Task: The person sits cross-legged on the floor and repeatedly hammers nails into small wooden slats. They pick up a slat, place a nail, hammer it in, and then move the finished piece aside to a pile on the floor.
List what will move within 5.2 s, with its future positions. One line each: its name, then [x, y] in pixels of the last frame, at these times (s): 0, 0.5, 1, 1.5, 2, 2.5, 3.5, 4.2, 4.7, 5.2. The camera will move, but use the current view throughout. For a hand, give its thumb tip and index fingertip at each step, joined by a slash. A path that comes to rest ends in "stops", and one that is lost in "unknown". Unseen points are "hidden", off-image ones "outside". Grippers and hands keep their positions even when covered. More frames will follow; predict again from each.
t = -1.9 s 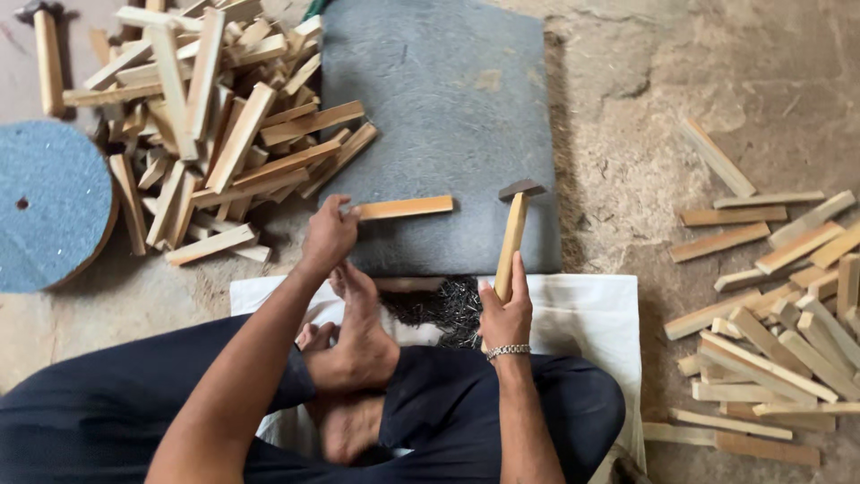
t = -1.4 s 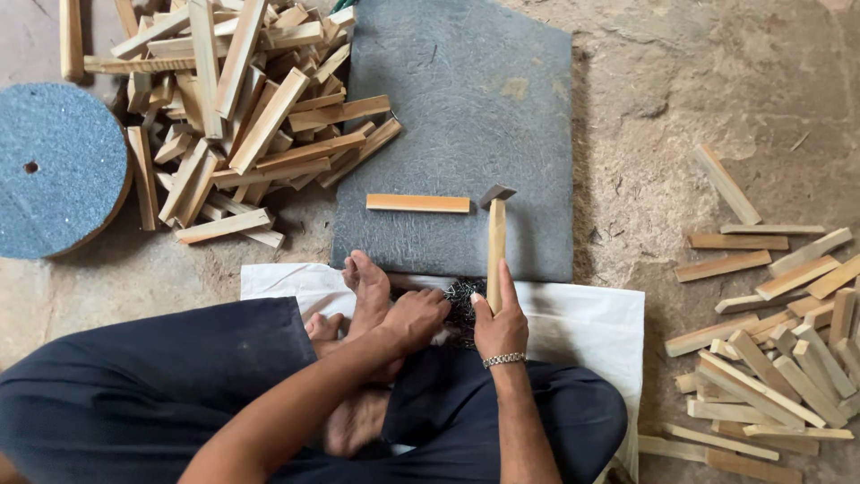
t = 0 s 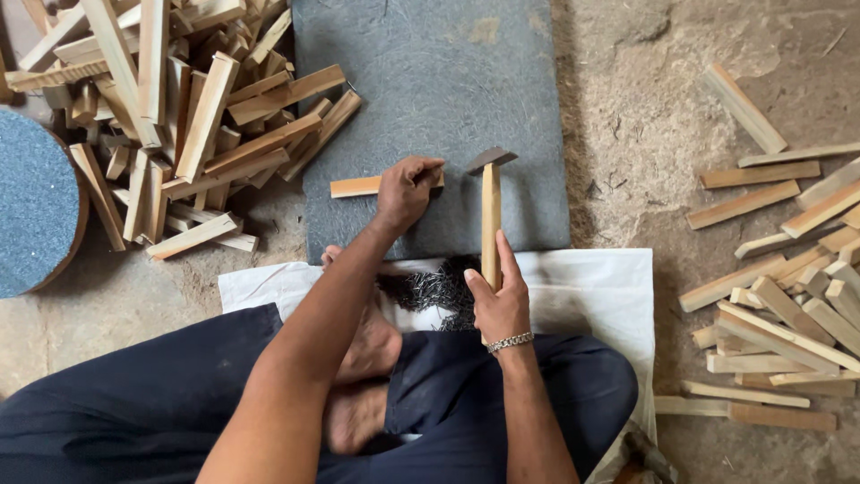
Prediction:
hammer with pale wooden handle: [490, 215] [488, 217] [454, 213] [462, 211] [469, 218] [480, 237] [497, 234] [474, 232] [480, 231] [480, 227]
small dark nail: hidden hidden hidden hidden hidden hidden hidden hidden [446, 307] [434, 191]
left hand: [437, 173]/[440, 163] [438, 180]/[443, 167] [435, 182]/[419, 137] [435, 183]/[409, 129] [426, 185]/[407, 132] [433, 197]/[434, 185] [427, 277]/[421, 257] [441, 307]/[440, 302] [441, 310]/[448, 303] [434, 194]/[435, 190]
right hand: [468, 273]/[499, 231] [465, 270]/[499, 227] [449, 281]/[469, 237] [454, 278]/[478, 239] [455, 282]/[479, 244] [463, 286]/[493, 243] [477, 293]/[505, 253] [463, 295]/[486, 252] [466, 288]/[491, 243] [465, 286]/[492, 242]

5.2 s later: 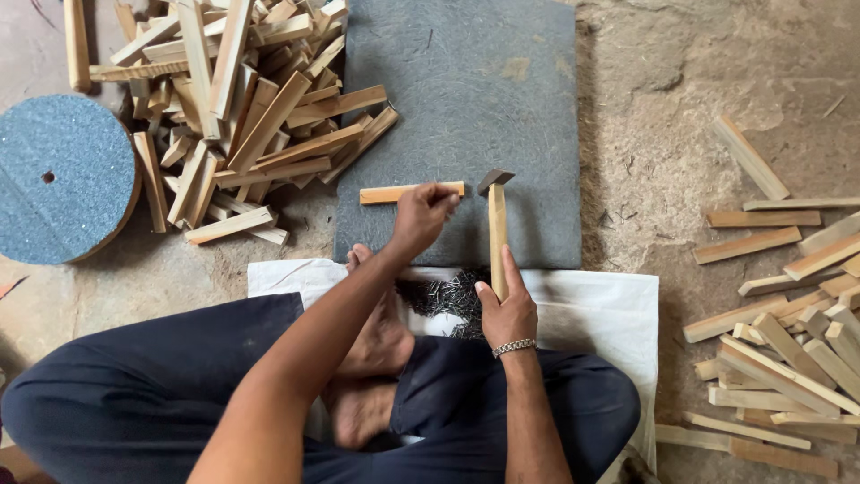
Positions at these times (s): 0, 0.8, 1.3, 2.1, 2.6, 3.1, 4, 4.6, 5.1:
hammer with pale wooden handle: [497, 231] [498, 229] [497, 228] [476, 221] [487, 223] [475, 233] [489, 234] [510, 223] [502, 217]
pale wooden slat: [732, 317] [732, 317] [732, 317] [732, 317] [732, 317] [732, 317] [732, 317] [755, 326] [767, 307]
left hand: [456, 200]/[457, 197] [456, 181]/[461, 175] [462, 186]/[464, 174] [461, 188]/[444, 144] [450, 187]/[440, 146] [454, 188]/[437, 151] [289, 155]/[300, 147] [692, 345]/[708, 336] [723, 321]/[719, 300]
right hand: [479, 286]/[508, 247] [480, 283]/[509, 241] [483, 285]/[508, 245] [470, 277]/[494, 240] [473, 279]/[495, 244] [471, 293]/[487, 254] [467, 283]/[492, 254] [485, 269]/[505, 241] [482, 262]/[494, 241]

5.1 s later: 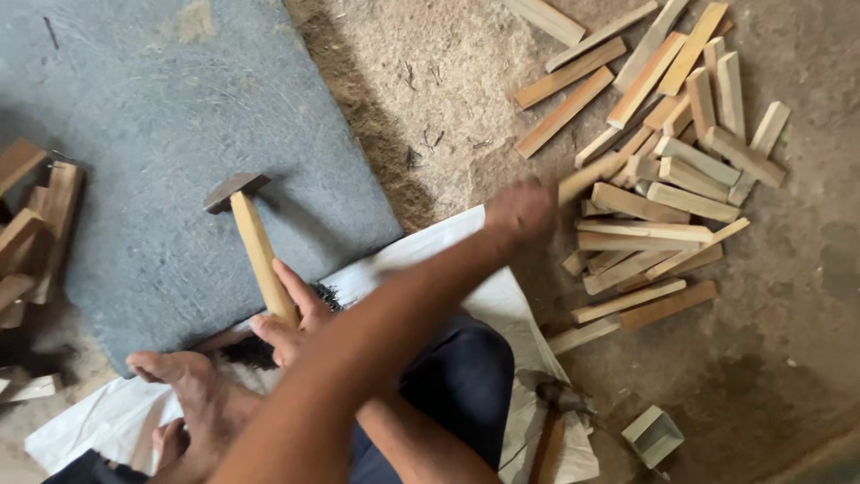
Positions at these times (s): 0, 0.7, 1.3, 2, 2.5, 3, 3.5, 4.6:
hammer with pale wooden handle: [259, 250] [316, 271] [277, 264] [262, 269] [267, 263] [268, 261] [265, 258] [227, 272]
pale wooden slat: [586, 177] [279, 205] [220, 229] stops
small dark nail: hidden hidden hidden hidden [271, 322] [204, 229] [205, 223] [213, 231]
left hand: [552, 215]/[545, 192] [174, 264]/[206, 260] [283, 367]/[285, 351] [296, 354]/[289, 352] [262, 328]/[265, 306] [199, 229]/[205, 219] [204, 216]/[203, 203] [221, 231]/[150, 192]
right hand: [254, 325]/[275, 275] [298, 321]/[333, 265] [288, 326]/[292, 269] [281, 336]/[285, 275] [280, 331]/[289, 270] [279, 331]/[291, 269] [276, 328]/[287, 266] [253, 346]/[255, 290]

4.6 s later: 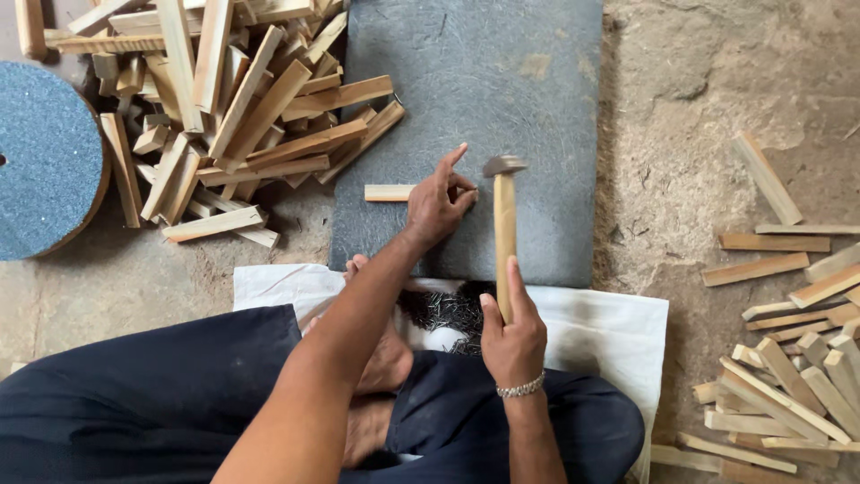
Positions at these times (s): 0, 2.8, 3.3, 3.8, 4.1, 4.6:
hammer with pale wooden handle: [505, 229] hidden hidden [557, 293] [521, 255] [505, 253]

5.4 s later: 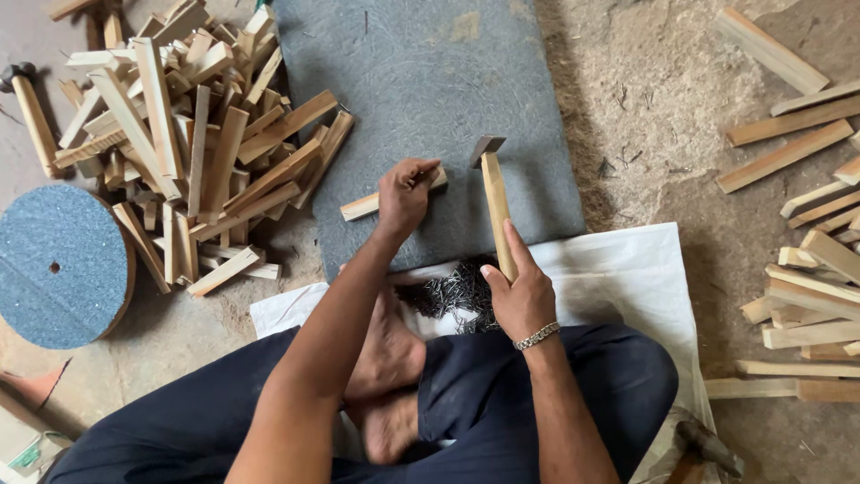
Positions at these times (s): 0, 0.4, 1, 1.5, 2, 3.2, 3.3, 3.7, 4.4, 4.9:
hammer with pale wooden handle: [497, 206] [499, 203] [482, 204] [471, 187] [487, 215] [508, 232] [509, 232] [469, 233] [511, 203] [510, 199]
pale wooden slat: [391, 195] [391, 195] [391, 195] [391, 195] [391, 195] [406, 203] [399, 211] hidden hidden hidden
pale wooden slat with orange edge: hidden hidden hidden hidden hidden hidden hidden [859, 328] outside outside
left hand: [435, 173]/[439, 165] [435, 170]/[438, 158] [442, 172]/[442, 158] [444, 177]/[412, 131] [435, 182]/[406, 132] [411, 215]/[405, 201] [398, 221]/[394, 210] [214, 158]/[221, 152] [784, 316]/[806, 296] [812, 278]/[794, 295]
right hand: [484, 267]/[510, 218] [484, 266]/[509, 217] [478, 267]/[499, 219] [465, 269]/[484, 225] [468, 274]/[487, 240] [494, 282]/[521, 238] [494, 279]/[521, 236] [457, 287]/[482, 246] [487, 261]/[513, 221] [489, 261]/[512, 222]

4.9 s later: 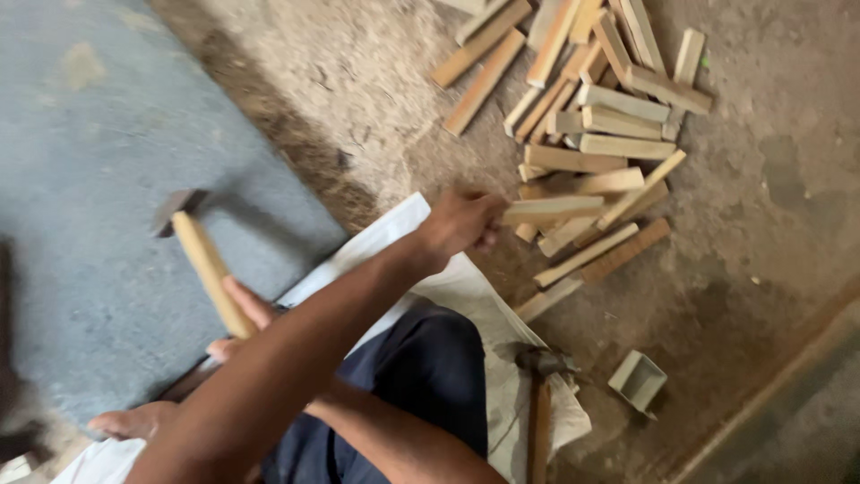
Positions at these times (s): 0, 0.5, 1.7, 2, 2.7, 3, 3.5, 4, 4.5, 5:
hammer with pale wooden handle: [208, 266] [265, 276] [199, 313] [186, 323] [193, 303] [193, 304] [185, 302] stops
pale wooden slat with orange edge: [548, 210] [142, 293] [38, 378] stops
small dark nail: hidden hidden hidden hidden [244, 375] [208, 353] [148, 324] [128, 300] [126, 280] [133, 282]
left hand: [502, 203]/[500, 222] [107, 346]/[141, 327] [271, 380]/[263, 378] [267, 382]/[258, 375] [234, 374]/[233, 364] [189, 356]/[180, 340] [140, 329]/[144, 316] [130, 309]/[132, 299] [125, 283]/[119, 268] [130, 281]/[124, 269]
right hand: [216, 350]/[233, 283] [255, 331]/[282, 273] [240, 375]/[222, 317] [230, 380]/[209, 321] [230, 364]/[218, 303] [227, 366]/[216, 303] [223, 368]/[211, 304] stops

